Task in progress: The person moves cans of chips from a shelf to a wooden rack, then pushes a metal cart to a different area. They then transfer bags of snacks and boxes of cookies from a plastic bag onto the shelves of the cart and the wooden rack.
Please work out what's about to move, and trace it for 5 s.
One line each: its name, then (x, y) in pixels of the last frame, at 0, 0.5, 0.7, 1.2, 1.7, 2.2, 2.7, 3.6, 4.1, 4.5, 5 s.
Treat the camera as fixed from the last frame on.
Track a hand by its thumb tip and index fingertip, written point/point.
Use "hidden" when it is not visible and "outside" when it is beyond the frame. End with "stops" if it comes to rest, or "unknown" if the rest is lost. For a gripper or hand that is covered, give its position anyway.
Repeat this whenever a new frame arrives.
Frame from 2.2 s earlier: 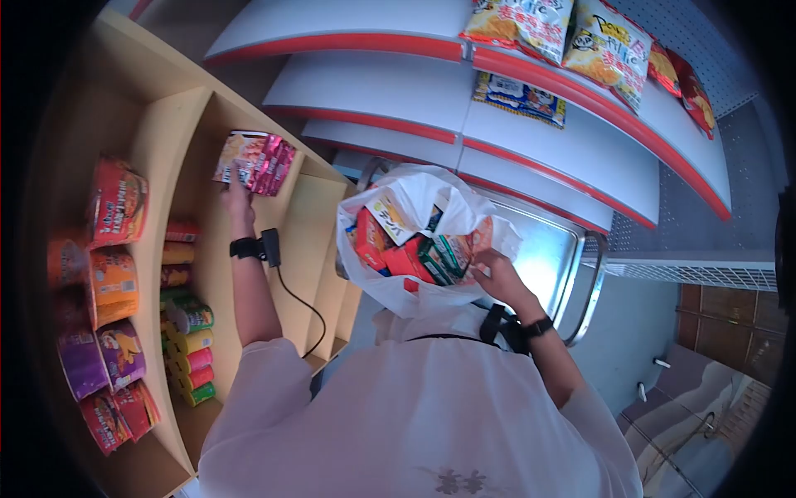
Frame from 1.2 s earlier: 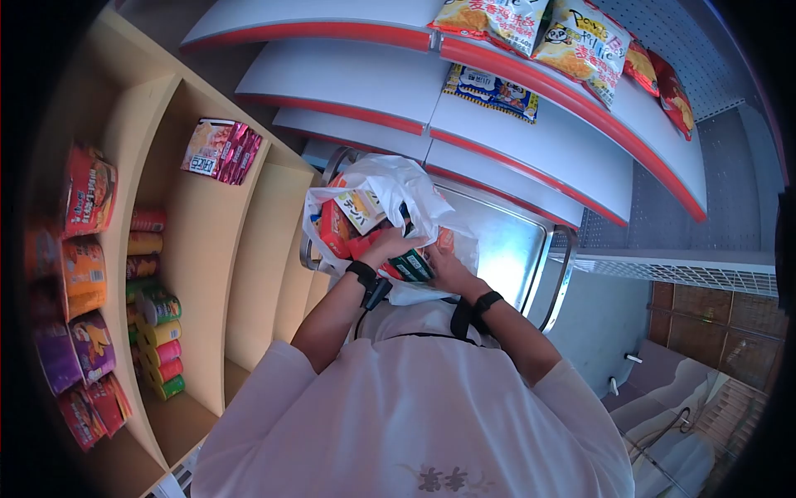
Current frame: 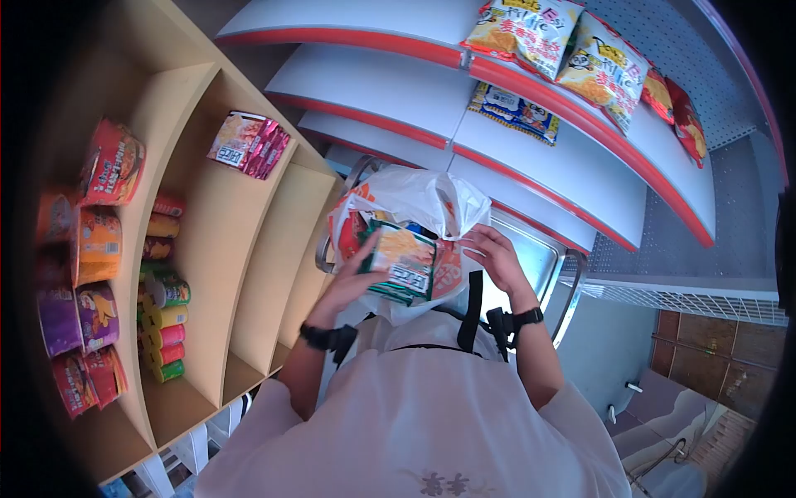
stack of green snack packets: (400, 263) (213, 152) (224, 127) stops
white and yellow cookie boxes: hidden hidden hidden hidden hidden hidden hidden hidden (433, 224) (376, 242) (323, 237)
left hand: (386, 276)/(377, 230) (206, 168)/(181, 169) (215, 132)/(189, 143) (205, 162)/(200, 165) (369, 240)/(348, 225) (374, 201)/(359, 182) (426, 240)/(422, 232) (454, 204)/(429, 193) (423, 219)/(417, 204) (347, 231)/(341, 215) (305, 231)/(324, 226)
right hand: (478, 238)/(470, 228) (464, 250)/(458, 241) (463, 256)/(458, 247) (458, 262)/(452, 253) (443, 272)/(438, 265) (441, 233)/(438, 214) (445, 251)/(439, 243) (471, 252)/(491, 211) (488, 259)/(492, 240) (387, 257)/(391, 228) (353, 236)/(354, 229)

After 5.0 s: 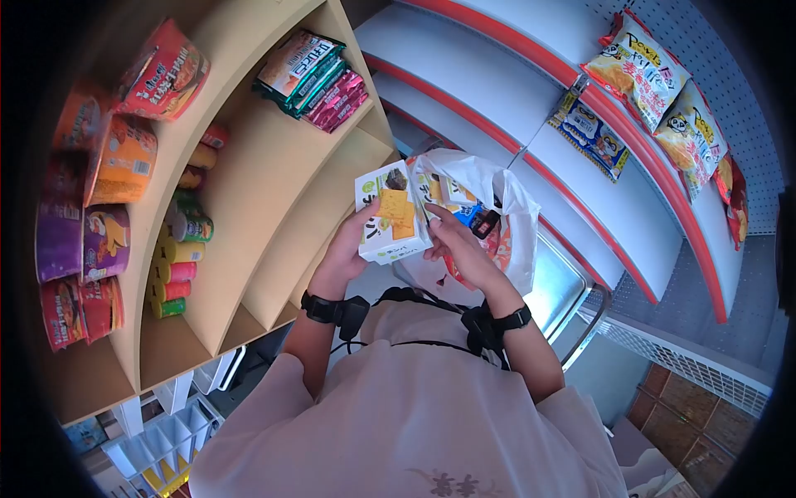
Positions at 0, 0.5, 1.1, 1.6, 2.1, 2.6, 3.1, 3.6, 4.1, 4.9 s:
white and yellow cookie boxes: (391, 212) (372, 199) (280, 148) (291, 136) (291, 136) (291, 136) (291, 136) (291, 136) (291, 136) hidden
left hand: (376, 201)/(394, 200) (360, 187)/(372, 179) (268, 141)/(259, 136) (343, 165)/(359, 166) (472, 289)/(469, 286) (394, 347)/(390, 344) (388, 320)/(397, 320) (397, 306)/(414, 297) (435, 339)/(445, 338) (515, 391)/(509, 382)
right hand: (432, 221)/(425, 212) (401, 232)/(407, 205) (459, 256)/(456, 237) (636, 345)/(642, 322) unknown

